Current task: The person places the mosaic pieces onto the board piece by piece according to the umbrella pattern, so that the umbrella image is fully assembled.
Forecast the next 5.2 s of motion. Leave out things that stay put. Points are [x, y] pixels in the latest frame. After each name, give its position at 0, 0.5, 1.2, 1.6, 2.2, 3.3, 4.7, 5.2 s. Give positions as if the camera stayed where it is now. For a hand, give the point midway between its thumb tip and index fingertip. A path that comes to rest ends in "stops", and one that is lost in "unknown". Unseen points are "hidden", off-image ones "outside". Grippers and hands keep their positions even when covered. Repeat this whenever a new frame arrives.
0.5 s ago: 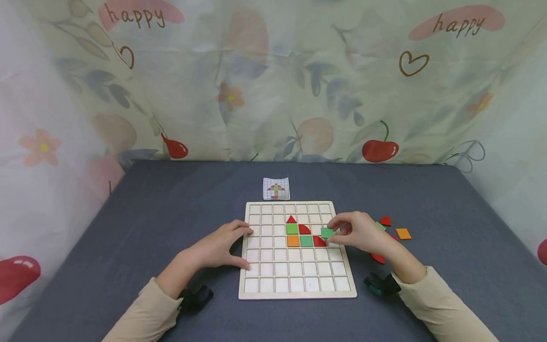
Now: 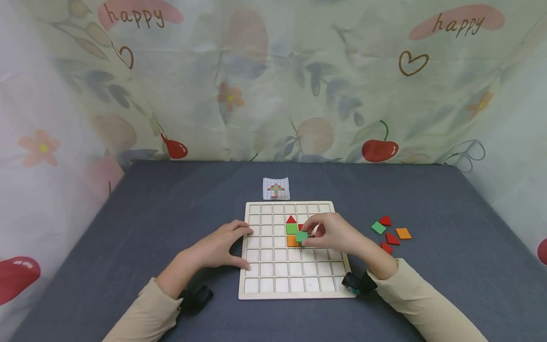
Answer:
green square tile: [302, 237] [287, 241] [280, 241] stops
red quarter-circle tile: [385, 221] [385, 221] [385, 221] [385, 221] [385, 221] [385, 220] [339, 218] [317, 223]
right hand: [302, 237] [286, 240] [281, 241] [282, 240] [317, 223] [379, 219] [338, 217] [316, 223]

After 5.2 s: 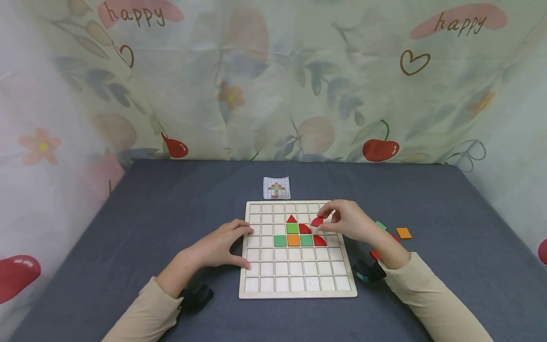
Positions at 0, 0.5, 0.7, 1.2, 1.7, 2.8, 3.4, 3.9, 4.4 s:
red quarter-circle tile: [317, 222] [301, 226] [294, 228] [282, 228] stops
right hand: [316, 223] [299, 227] [293, 228] [282, 228] [280, 228] [337, 218] [378, 239] [382, 245] [381, 243]

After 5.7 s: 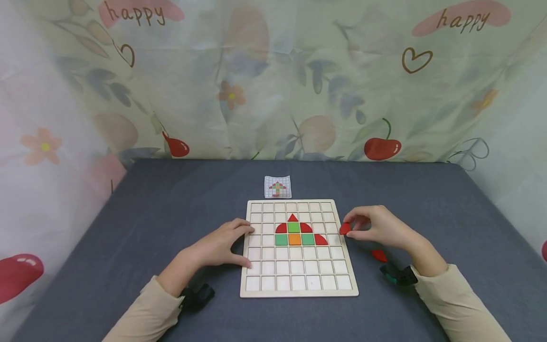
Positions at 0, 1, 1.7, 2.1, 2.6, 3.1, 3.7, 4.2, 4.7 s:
red quarter-circle tile: [345, 229] [310, 227] [285, 232] [274, 235] [269, 239] stops
right hand: [343, 228] [310, 228] [285, 232] [276, 234] [271, 238] [271, 240] [282, 228] [331, 213] [368, 217]

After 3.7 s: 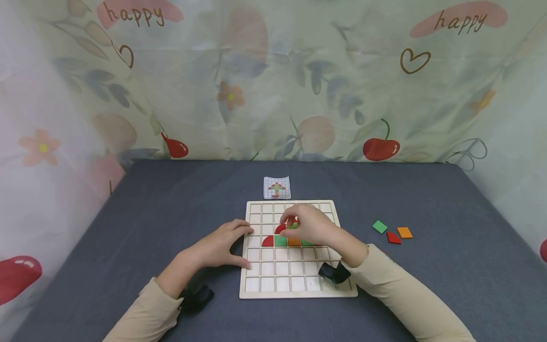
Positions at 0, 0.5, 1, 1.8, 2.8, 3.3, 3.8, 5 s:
green square tile: [379, 227] [379, 227] [379, 227] [379, 225] [362, 221] [345, 225] [326, 233] [295, 254]
right hand: [281, 229] [331, 214] [367, 217] [372, 226] [358, 220] [341, 224] [323, 233] [294, 253]

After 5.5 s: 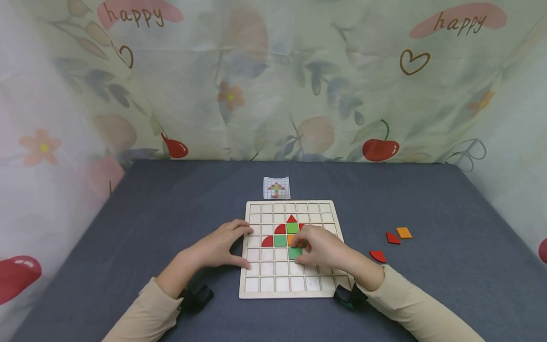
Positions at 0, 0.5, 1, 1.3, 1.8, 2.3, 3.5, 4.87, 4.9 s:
orange square tile: [404, 233] [404, 233] [404, 233] [404, 233] [404, 232] [404, 232] [372, 220] [323, 240] [322, 241]
right hand: [293, 252] [305, 240] [355, 223] [383, 224] [399, 230] [399, 231] [369, 222] [324, 241] [323, 241]

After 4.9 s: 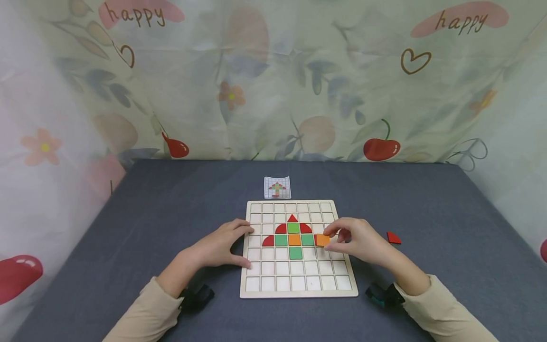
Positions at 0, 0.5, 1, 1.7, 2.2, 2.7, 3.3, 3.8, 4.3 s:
orange square tile: [323, 240] [308, 255] [299, 265] stops
red quarter-circle tile: [394, 238] [394, 238] [394, 238] [394, 238] [394, 238] [393, 237] [392, 236] [392, 233] [378, 225]
right hand: [323, 241] [308, 254] [299, 263] [297, 266] [320, 247] [361, 230] [383, 233] [382, 235] [369, 225]

